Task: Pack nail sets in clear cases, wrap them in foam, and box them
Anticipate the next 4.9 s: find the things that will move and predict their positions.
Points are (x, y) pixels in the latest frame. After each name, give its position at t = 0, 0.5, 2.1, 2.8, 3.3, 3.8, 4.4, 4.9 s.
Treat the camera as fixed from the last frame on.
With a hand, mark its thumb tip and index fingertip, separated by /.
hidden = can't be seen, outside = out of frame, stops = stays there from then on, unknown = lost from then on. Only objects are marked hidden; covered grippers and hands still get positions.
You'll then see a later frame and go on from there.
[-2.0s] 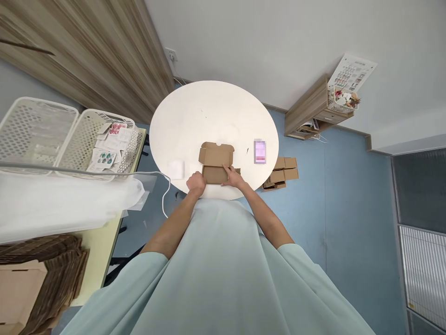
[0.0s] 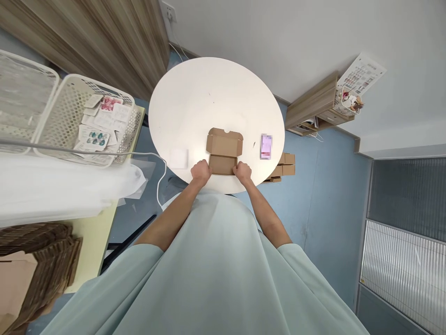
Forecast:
white foam-wrapped packet: (178, 158) (179, 158) (227, 164) (230, 166) (235, 162) (235, 162) hidden hidden
left hand: (210, 167)/(208, 167) (183, 161)/(167, 157) (218, 165)/(215, 164) (217, 164)/(215, 161) (213, 147)/(203, 136) (217, 146)/(209, 129) (214, 166)/(211, 151) (209, 173)/(212, 166)
right hand: (235, 167)/(237, 169) (230, 165)/(234, 170) (229, 167)/(225, 164) (231, 163)/(229, 162) (238, 147)/(243, 143) (239, 147)/(242, 138) (238, 171)/(240, 157) (239, 177)/(235, 173)

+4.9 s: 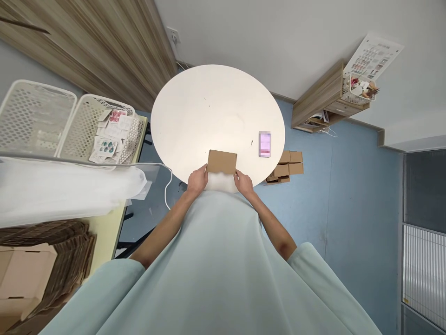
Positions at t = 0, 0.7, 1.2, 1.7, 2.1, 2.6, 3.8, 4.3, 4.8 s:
brown cardboard mailer box: (222, 163) (223, 166) (224, 166) (223, 165) (222, 164) (224, 170) (224, 167) (223, 168) (227, 177)
left hand: (206, 173)/(209, 167) (209, 175)/(212, 172) (208, 173)/(211, 173) (208, 174)/(209, 172) (209, 173)/(210, 169) (209, 168)/(210, 173) (210, 166)/(209, 166) (209, 167)/(209, 167) (217, 183)/(214, 182)
right hand: (236, 176)/(233, 173) (237, 175)/(234, 174) (236, 176)/(235, 175) (236, 176)/(235, 174) (235, 175)/(233, 172) (238, 169)/(238, 177) (237, 167)/(237, 171) (236, 168)/(235, 169) (240, 184)/(239, 182)

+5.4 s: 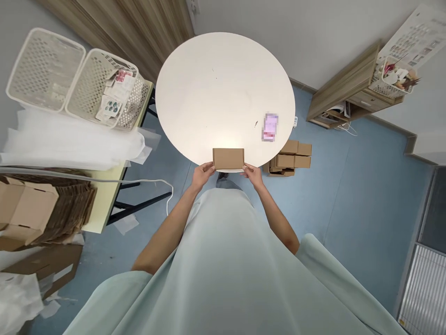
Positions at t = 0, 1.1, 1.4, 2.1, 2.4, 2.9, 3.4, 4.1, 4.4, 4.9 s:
brown cardboard mailer box: (229, 158) (286, 179) (293, 171) (287, 159) (285, 157) (285, 157) (285, 157) hidden hidden hidden
left hand: (217, 166)/(215, 163) (278, 185)/(278, 180) (287, 177)/(287, 174) (286, 165)/(282, 163) unknown
right hand: (241, 165)/(242, 163) (299, 190)/(296, 187) (305, 180)/(302, 178) (298, 166)/(295, 164) (293, 166)/(293, 165) (298, 168)/(298, 168) (275, 160)/(274, 159) (189, 160)/(194, 158) (159, 146)/(166, 145) (132, 123)/(140, 125)

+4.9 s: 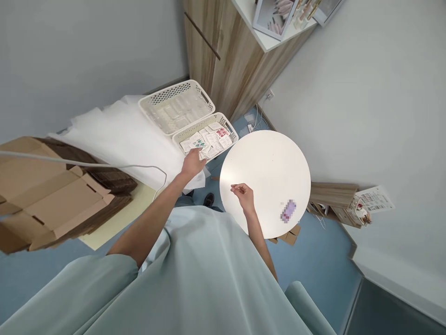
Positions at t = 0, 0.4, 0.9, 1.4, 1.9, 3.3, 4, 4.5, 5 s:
card of teal press-on nails: (199, 145) (208, 150) (219, 155) (233, 162) (265, 196) (267, 191) (268, 192) (265, 198) (265, 199)
left hand: (204, 159)/(201, 149) (200, 153)/(202, 147) (199, 144)/(199, 146) (234, 161)/(231, 160) (268, 197)/(262, 195) (266, 195)/(258, 184) (263, 187)/(253, 199) (266, 192)/(256, 201) (269, 193)/(260, 197)
right hand: (232, 188)/(234, 190) (238, 195)/(238, 195) (234, 201)/(235, 202) (244, 190)/(245, 189) (275, 195)/(271, 195) (275, 189)/(270, 193) (278, 191)/(272, 194) (273, 199)/(268, 200) (267, 207)/(265, 202)

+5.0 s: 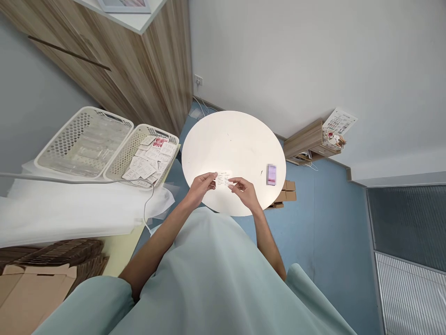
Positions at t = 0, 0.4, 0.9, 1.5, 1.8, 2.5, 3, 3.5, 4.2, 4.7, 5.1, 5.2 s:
card of teal press-on nails: (223, 180) (223, 183) (219, 184) (231, 183) (232, 185) (216, 192) (209, 186) stops
clear hinged plastic case: hidden hidden hidden hidden hidden hidden hidden hidden hidden hidden (128, 150) (162, 159)
left hand: (220, 172)/(220, 181) (221, 174)/(227, 175) (226, 180)/(221, 175) (233, 184)/(226, 183) (237, 185)/(229, 184) (218, 192)/(211, 192) (188, 183)/(188, 179) (143, 167)/(145, 161) (106, 165)/(102, 161) (106, 162)/(98, 155) (138, 153)/(115, 129) (158, 162)/(146, 136)
right hand: (229, 185)/(228, 182) (228, 186)/(226, 183) (220, 191)/(223, 193) (239, 187)/(238, 190) (241, 187)/(240, 191) (214, 196)/(215, 176) (207, 191)/(208, 175) (185, 177)/(182, 179) (165, 173)/(163, 176) (169, 175)/(166, 177) (177, 173)/(175, 175) (184, 174)/(184, 173)

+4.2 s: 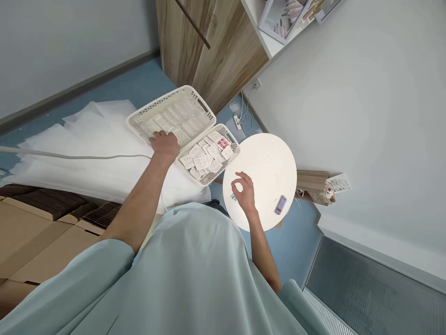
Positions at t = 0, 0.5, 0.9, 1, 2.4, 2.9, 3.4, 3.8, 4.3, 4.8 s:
clear hinged plastic case: hidden hidden (221, 154) (246, 177) (275, 218) (271, 220) (269, 218) (265, 219) (263, 223) (266, 223)
left hand: (179, 144)/(173, 136) (183, 144)/(177, 132) (229, 162)/(219, 132) (247, 182)/(241, 151) (279, 215)/(272, 209) (275, 214)/(269, 214) (275, 226)/(266, 203) (270, 226)/(262, 205) (270, 230)/(261, 212) (271, 225)/(263, 210)
right hand: (234, 184)/(232, 185) (236, 187)/(234, 188) (247, 191)/(244, 192) (253, 195)/(252, 194) (273, 223)/(277, 217) (273, 229)/(274, 220) (271, 228)/(269, 216) (267, 228)/(263, 215) (264, 230)/(261, 217) (276, 225)/(265, 218)

